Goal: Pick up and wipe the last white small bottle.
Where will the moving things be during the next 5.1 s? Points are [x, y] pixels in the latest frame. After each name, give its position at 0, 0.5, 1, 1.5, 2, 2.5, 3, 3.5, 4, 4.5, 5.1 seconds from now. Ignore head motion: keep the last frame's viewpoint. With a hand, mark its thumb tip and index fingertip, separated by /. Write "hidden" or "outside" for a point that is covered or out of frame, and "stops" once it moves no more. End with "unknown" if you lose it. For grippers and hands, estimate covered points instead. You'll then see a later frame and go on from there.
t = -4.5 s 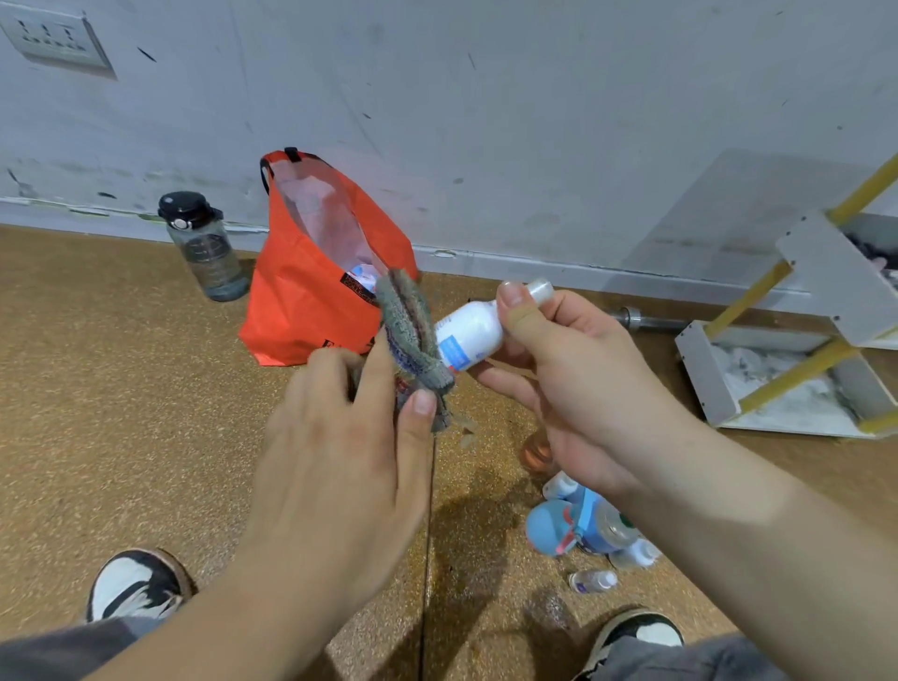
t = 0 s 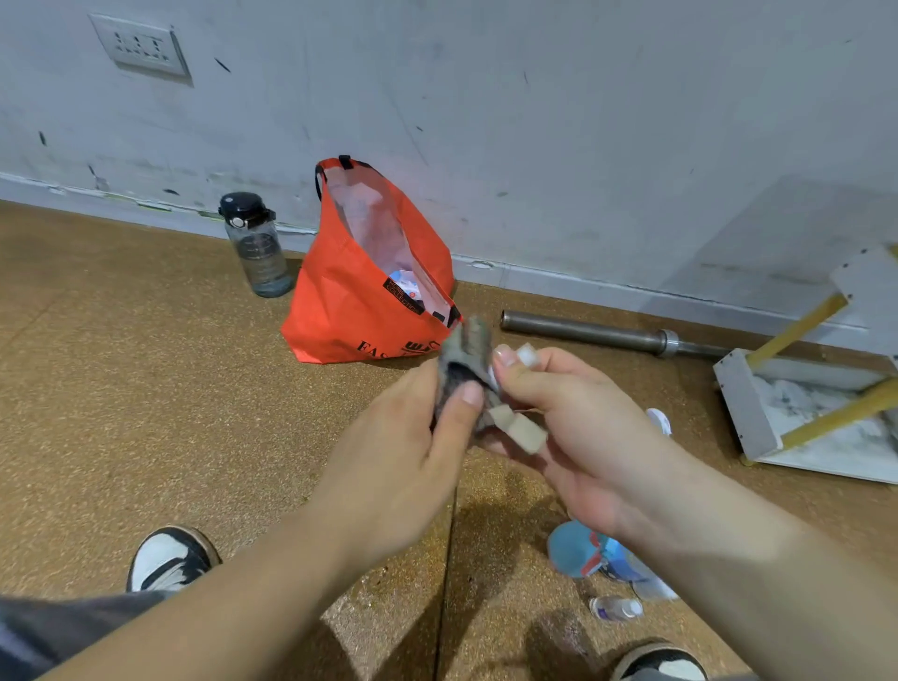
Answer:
small white spray bottle with blue label: [502, 376] [465, 394] [475, 395] [483, 397] [481, 398] [484, 391] [481, 408] [493, 387] [478, 409] [499, 384] [499, 395]
striped gray rag: [469, 374] [452, 382] [437, 389] [450, 471] [443, 408] [445, 446] [440, 398] [434, 413] [440, 508] [465, 394] [435, 419]
right hand: [487, 354]/[495, 366] [508, 350]/[485, 342] [482, 373]/[484, 377] [513, 346]/[508, 363] [489, 366]/[506, 380] [502, 356]/[495, 356] [479, 371]/[488, 379] [508, 347]/[500, 357] [494, 360]/[506, 370] [501, 360]/[508, 371] [491, 389]/[504, 396]

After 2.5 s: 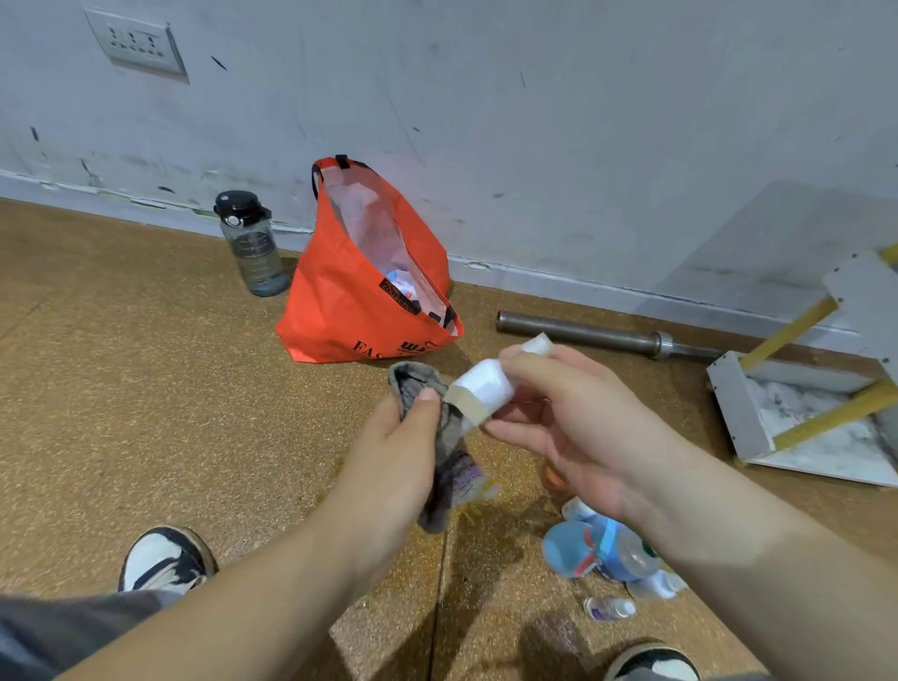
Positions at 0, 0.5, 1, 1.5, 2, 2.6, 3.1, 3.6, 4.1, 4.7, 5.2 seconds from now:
small white spray bottle with blue label: [480, 392] [477, 408] [488, 388] [473, 409] [494, 385] [494, 396] [455, 444] [500, 459] [493, 431] [499, 413] [514, 391]
striped gray rag: [441, 447] [436, 398] [429, 414] [435, 508] [460, 395] [431, 419] [410, 404] [444, 366] [439, 447] [421, 411] [441, 389]
left hand: [435, 387]/[457, 397] [440, 384]/[459, 399] [433, 385]/[453, 408] [425, 395]/[454, 435] [486, 420]/[481, 412] [424, 369]/[467, 395] [433, 352]/[451, 387] [455, 342]/[478, 353] [455, 370]/[468, 405] [431, 341]/[458, 366] [462, 383]/[481, 393]
right hand: [497, 357]/[491, 357] [475, 371]/[484, 379] [503, 348]/[496, 358] [489, 361]/[501, 371] [497, 361]/[503, 372] [487, 390]/[499, 396] [432, 468]/[475, 440] [491, 424]/[461, 440] [476, 461]/[499, 416] [514, 453]/[521, 399] [531, 402]/[529, 367]

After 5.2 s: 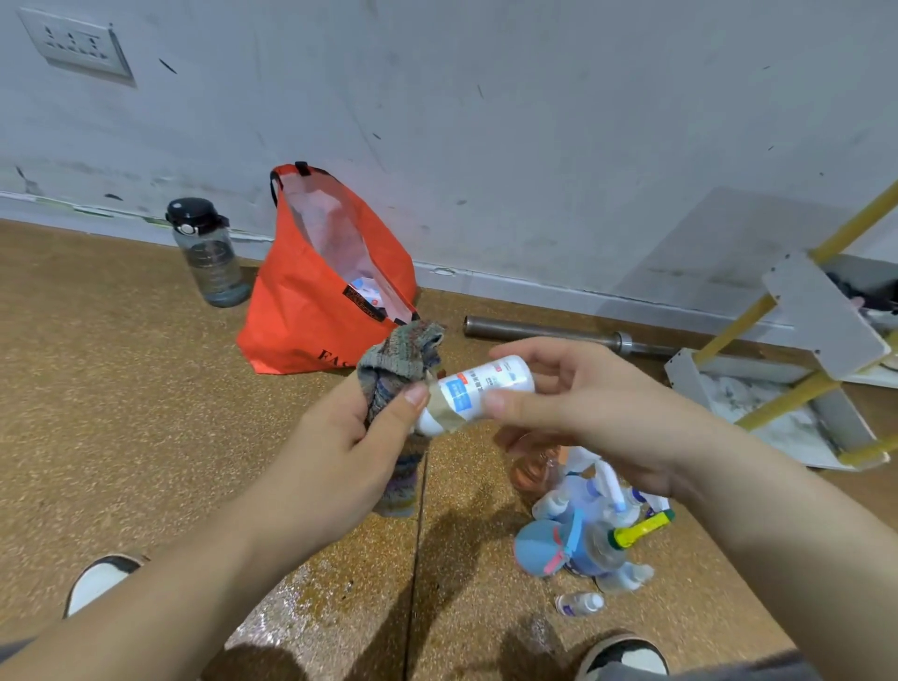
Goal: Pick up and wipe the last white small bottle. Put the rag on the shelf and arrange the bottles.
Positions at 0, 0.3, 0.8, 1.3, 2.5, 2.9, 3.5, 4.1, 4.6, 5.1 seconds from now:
small white spray bottle with blue label: [471, 393] [471, 393] [469, 394] [456, 403] [465, 440] [559, 424] [653, 437] [739, 507] [679, 554] [647, 549]
striped gray rag: [398, 393] [472, 408] [424, 402] [364, 425] [442, 446] [508, 504] [639, 464] [636, 572] [622, 546] [608, 540]
left hand: [418, 386]/[439, 396] [453, 409]/[475, 404] [455, 398]/[450, 391] [390, 340]/[379, 396] [464, 385]/[477, 417] [515, 403]/[542, 432] [626, 403]/[635, 459] [640, 483]/[652, 504] [648, 520]/[616, 498] [625, 549]/[607, 512]
right hand: [488, 403]/[487, 369] [485, 388]/[474, 387] [471, 394]/[466, 369] [498, 403]/[501, 389] [472, 371]/[490, 402] [592, 363]/[597, 404] [636, 415]/[654, 462] [757, 481]/[797, 514] [701, 543]/[710, 536] [658, 544]/[663, 533]

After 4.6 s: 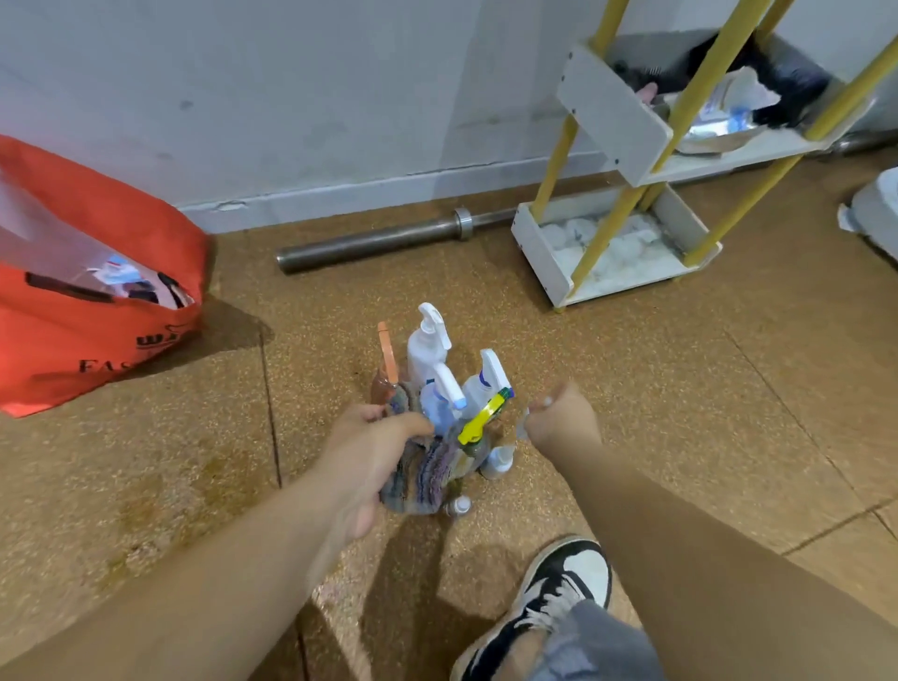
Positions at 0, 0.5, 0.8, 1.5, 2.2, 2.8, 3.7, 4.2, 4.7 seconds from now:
small white spray bottle with blue label: [525, 427] [505, 432] [495, 427] stops
striped gray rag: [424, 463] [418, 467] [423, 440] [314, 401] [312, 406] [287, 390] [231, 559] [94, 528] [114, 535]
left hand: [441, 425]/[415, 411] [426, 466]/[411, 429] [377, 378]/[419, 397] [64, 380]/[185, 381] [171, 498]/[116, 488] [91, 417]/[145, 369] [163, 577]/[145, 570] [75, 572]/[85, 522] [144, 539]/[109, 519]
right hand: [540, 408]/[551, 396] [509, 423]/[518, 408] [506, 435]/[530, 457] [194, 391]/[210, 363] [212, 410]/[155, 328] [190, 393]/[231, 398] [188, 486]/[211, 500] [206, 480]/[217, 483] [219, 462]/[211, 471]

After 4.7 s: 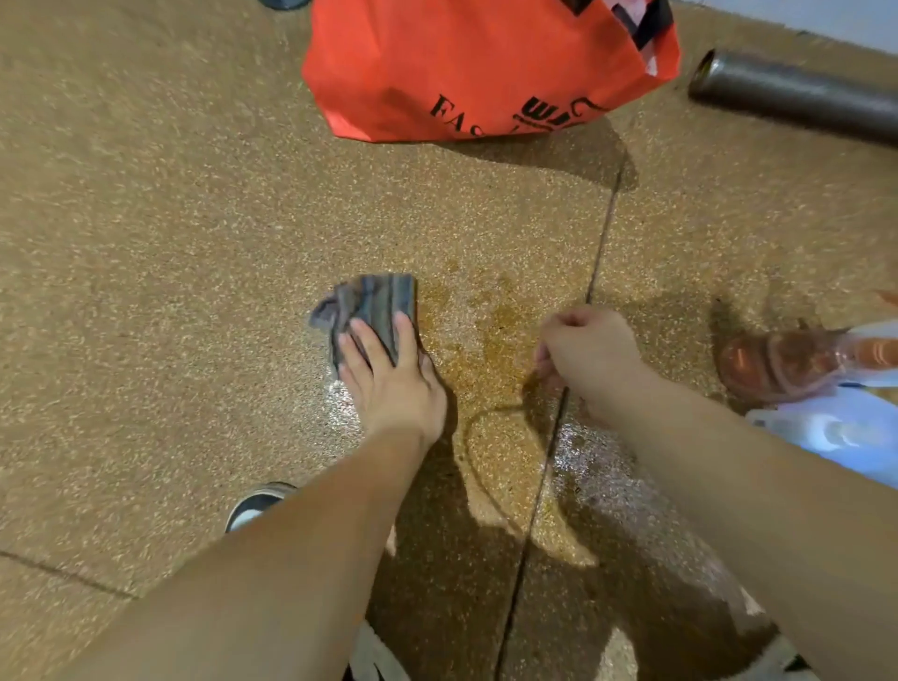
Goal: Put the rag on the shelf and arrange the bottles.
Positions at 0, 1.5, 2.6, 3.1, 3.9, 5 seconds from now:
striped gray rag: [368, 317] [604, 405] hidden outside stops
bunch of blue, orange and yellow-nozzled spray bottles: [793, 379] [793, 379] [793, 379] [793, 379] [793, 379] [799, 467]
bunch of white and pale blue spray bottles: [849, 414] [849, 414] [849, 414] [849, 414] [849, 414] [884, 408]
left hand: [417, 356]/[392, 312] [714, 334]/[698, 363] unknown
right hand: [549, 332]/[538, 338] [718, 433]/[671, 401] unknown

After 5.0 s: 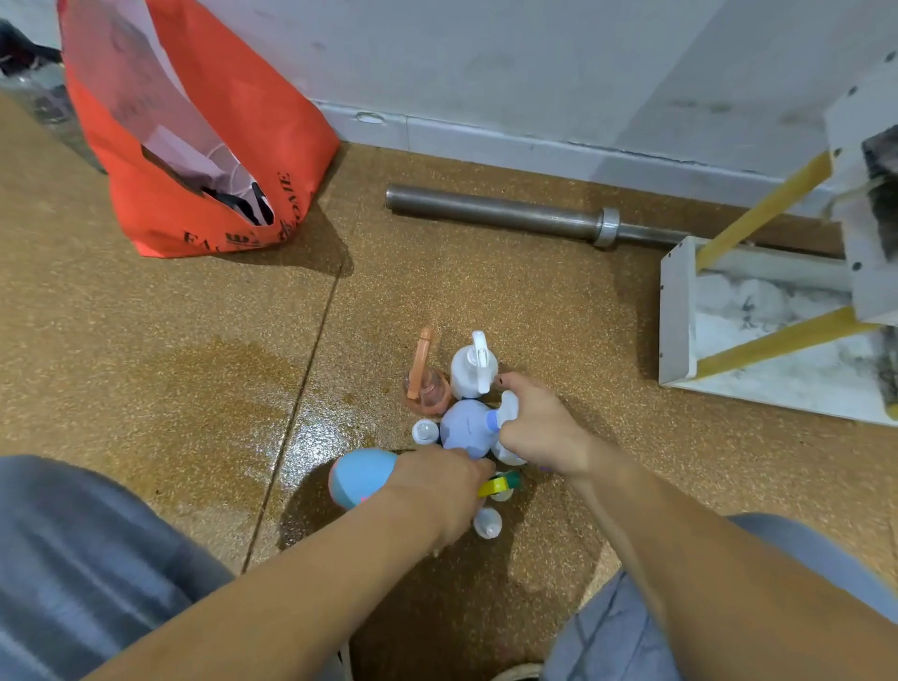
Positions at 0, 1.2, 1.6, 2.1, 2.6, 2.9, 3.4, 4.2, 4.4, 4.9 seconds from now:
bunch of blue, orange and yellow-nozzled spray bottles: [400, 456] [384, 439] [398, 428] [396, 418] [380, 384] [351, 310] hidden hidden hidden hidden
bunch of white and pale blue spray bottles: [480, 411] [488, 410] [472, 413] [451, 426] [480, 383] [528, 288] hidden hidden hidden hidden
left hand: [468, 501]/[484, 470] [438, 360]/[376, 386] [424, 372]/[412, 381] [435, 362]/[419, 358] [393, 325]/[394, 313] [372, 172]/[357, 134] unknown
right hand: [505, 434]/[494, 385] [515, 411]/[490, 316] [482, 392]/[455, 322] [456, 387]/[434, 335] [492, 339]/[476, 287] [574, 216]/[535, 92] unknown

